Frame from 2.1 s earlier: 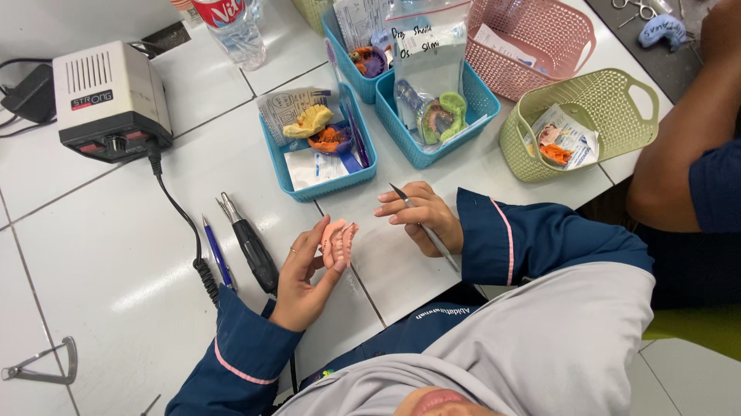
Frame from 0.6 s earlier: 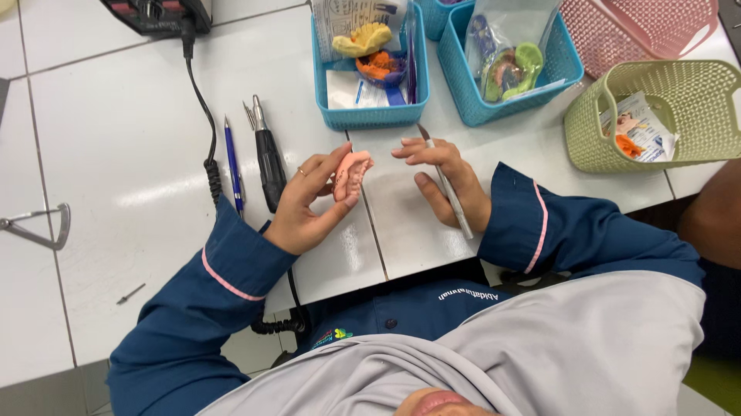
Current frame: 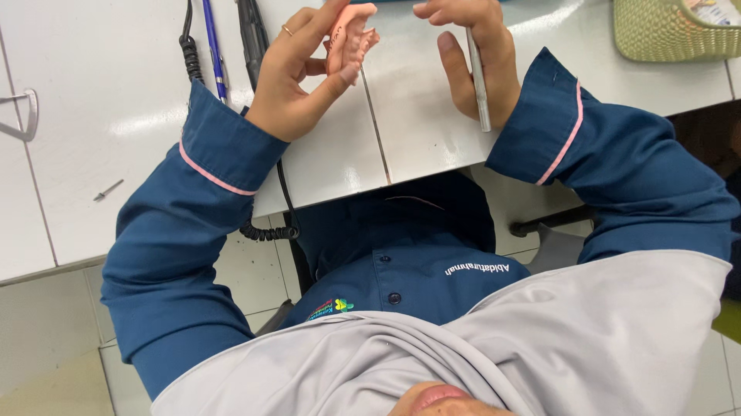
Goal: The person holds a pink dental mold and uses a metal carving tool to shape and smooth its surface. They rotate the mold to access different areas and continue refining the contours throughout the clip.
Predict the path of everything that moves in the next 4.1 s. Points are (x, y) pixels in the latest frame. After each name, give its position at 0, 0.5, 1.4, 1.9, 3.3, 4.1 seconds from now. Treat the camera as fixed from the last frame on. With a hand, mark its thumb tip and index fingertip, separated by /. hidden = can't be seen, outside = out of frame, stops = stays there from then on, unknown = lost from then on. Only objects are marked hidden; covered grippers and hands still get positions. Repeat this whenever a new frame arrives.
pink dental mold: (351, 38) (334, 29) outside outside outside outside
metal carving knife: (477, 72) (476, 57) outside outside outside outside
left hand: (353, 72)/(341, 2) (340, 62)/outside (354, 45)/outside outside outside outside
right hand: (449, 35)/(439, 20) (451, 1)/outside outside outside outside outside

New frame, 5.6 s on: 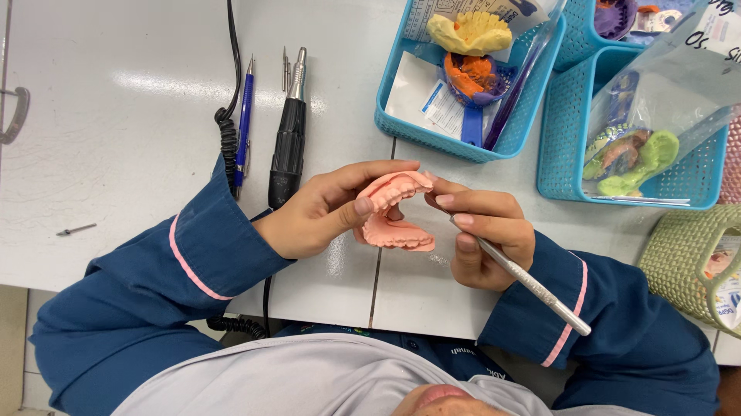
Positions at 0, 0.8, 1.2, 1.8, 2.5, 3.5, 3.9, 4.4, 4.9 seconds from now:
pink dental mold: (391, 209) (392, 210) (378, 222) (366, 236) (364, 240) (362, 244) (363, 243) (373, 232) (388, 220)
metal carving knife: (519, 274) (515, 241) (514, 232) (502, 215) (503, 214) (499, 209) (500, 227) (498, 252) (484, 273)
left hand: (369, 205)/(409, 167) (374, 211)/(410, 169) (367, 203)/(408, 178) (370, 191)/(401, 201) (371, 193)/(397, 206) (369, 193)/(396, 211) (375, 197)/(398, 210) (372, 187)/(404, 192) (375, 200)/(409, 178)
right hand: (462, 236)/(468, 214) (464, 227)/(456, 209) (455, 222)/(448, 210) (448, 222)/(438, 207) (440, 221)/(430, 212) (439, 220)/(431, 217) (434, 227)/(427, 217) (425, 233)/(425, 225) (417, 241)/(424, 233)

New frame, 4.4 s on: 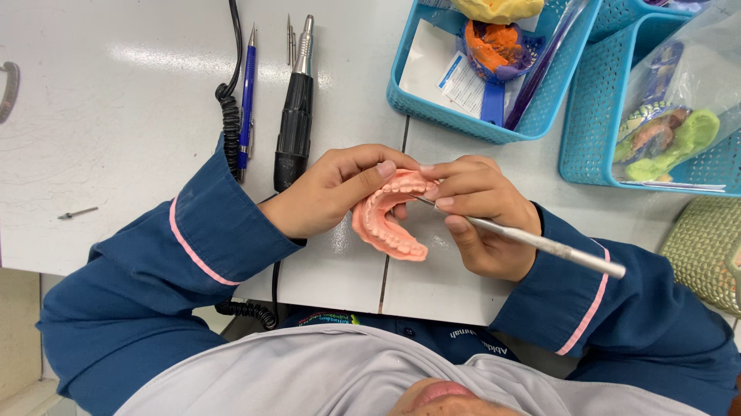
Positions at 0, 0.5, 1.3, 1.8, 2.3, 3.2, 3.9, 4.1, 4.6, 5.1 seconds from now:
pink dental mold: (388, 214) (405, 202) (405, 202) (405, 205) (407, 206) (406, 205) (403, 207) (400, 203) (393, 178) (392, 192)
metal carving knife: (523, 237) (508, 258) (489, 282) (482, 285) (477, 275) (491, 270) (486, 271) (482, 268) (480, 241) (480, 218)
left hand: (389, 167)/(421, 172) (392, 180)/(427, 157) (392, 208)/(426, 166) (391, 217)/(416, 169) (392, 213)/(420, 167) (390, 214)/(421, 166) (386, 212)/(421, 167) (385, 207)/(415, 161) (364, 159)/(386, 125) (356, 167)/(391, 131)
right hand: (444, 216)/(445, 208) (435, 223)/(444, 216) (429, 232)/(436, 235) (427, 232)/(433, 239) (428, 233)/(435, 236) (435, 231)/(440, 237) (430, 233)/(434, 236) (426, 234)/(432, 232) (430, 223)/(439, 219) (410, 226)/(444, 190)

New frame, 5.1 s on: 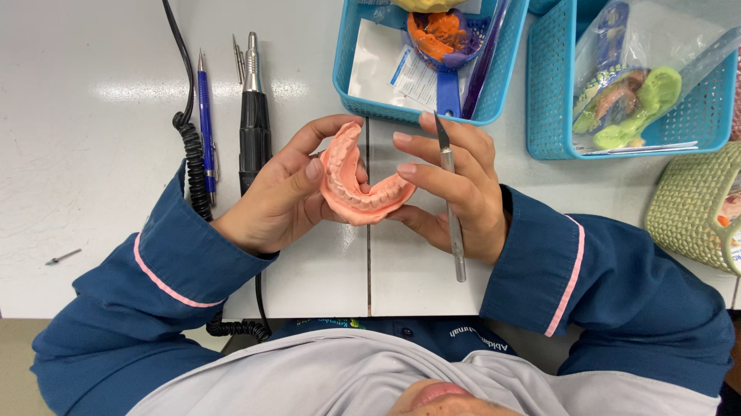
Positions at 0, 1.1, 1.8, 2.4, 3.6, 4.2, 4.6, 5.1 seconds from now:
pink dental mold: (361, 183) (370, 177) (356, 187) (354, 193) (358, 179) (344, 181) (340, 187) (336, 191)
metal carving knife: (452, 196) (465, 191) (472, 202) (461, 227) (464, 241) (458, 247) (456, 254) (453, 260)
left hand: (317, 162)/(355, 122) (362, 236)/(366, 105) (373, 235)/(340, 128) (370, 238)/(329, 140) (377, 215)/(375, 205) (369, 213)/(321, 149) (373, 223)/(303, 144) (368, 230)/(297, 148)
right hand: (386, 214)/(408, 173) (398, 209)/(422, 171) (439, 193)/(446, 178) (433, 217)/(466, 199) (414, 206)/(426, 210) (410, 216)/(416, 216) (409, 230)/(416, 223) (415, 228)/(420, 238)

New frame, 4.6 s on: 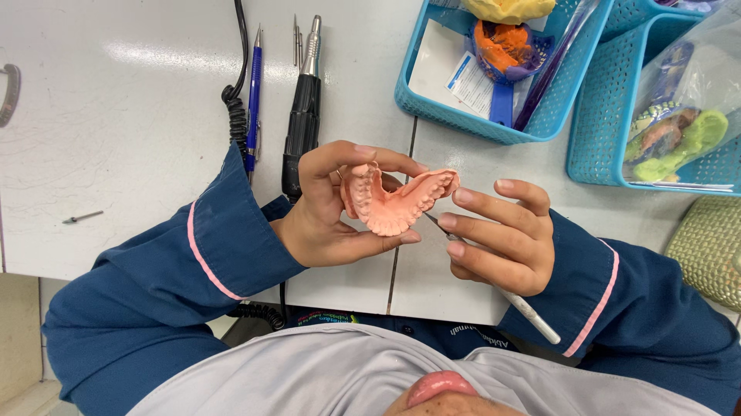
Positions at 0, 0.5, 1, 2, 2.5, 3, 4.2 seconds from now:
left hand: (414, 238)/(375, 156) (411, 246)/(371, 160) (411, 248)/(372, 164) (414, 245)/(374, 164) (413, 235)/(375, 158) (416, 234)/(396, 192) (411, 230)/(409, 190)
right hand: (445, 249)/(458, 245) (451, 247)/(460, 259) (449, 248)/(454, 260) (450, 250)/(466, 262) (450, 246)/(464, 256) (445, 243)/(448, 248) (439, 250)/(450, 245)

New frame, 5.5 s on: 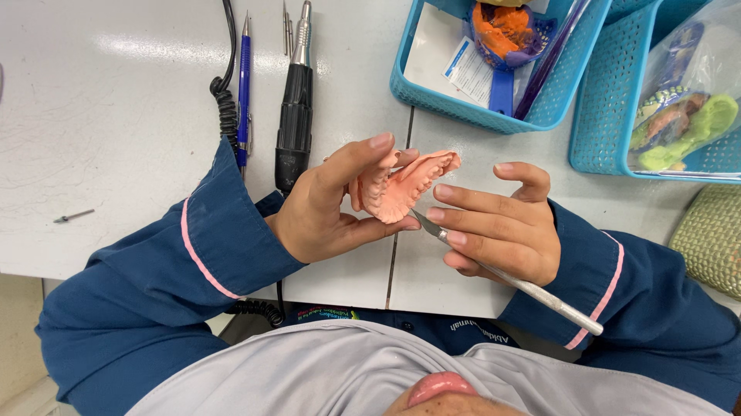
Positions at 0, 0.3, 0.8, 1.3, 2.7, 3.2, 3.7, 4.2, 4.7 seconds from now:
pink dental mold: (401, 187) (398, 185) (397, 185) (392, 183) (350, 240) (350, 224) (363, 204) (328, 151) (360, 160)
metal carving knife: (507, 276) (500, 275) (498, 276) (500, 270) (453, 333) (451, 325) (471, 315) (458, 264) (460, 248)
left hand: (406, 227)/(392, 140) (406, 227)/(390, 146) (406, 230)/(386, 141) (402, 232)/(378, 137) (368, 262)/(333, 198) (370, 248)/(325, 171) (378, 227)/(331, 176) (356, 180)/(285, 90) (370, 199)/(342, 112)
right hand: (442, 257)/(454, 238) (436, 249)/(450, 235) (434, 249)/(446, 235) (436, 252)/(445, 234) (399, 317)/(404, 313) (400, 310)/(406, 306) (412, 289)/(422, 292) (409, 227)/(428, 235) (420, 215)/(428, 226)

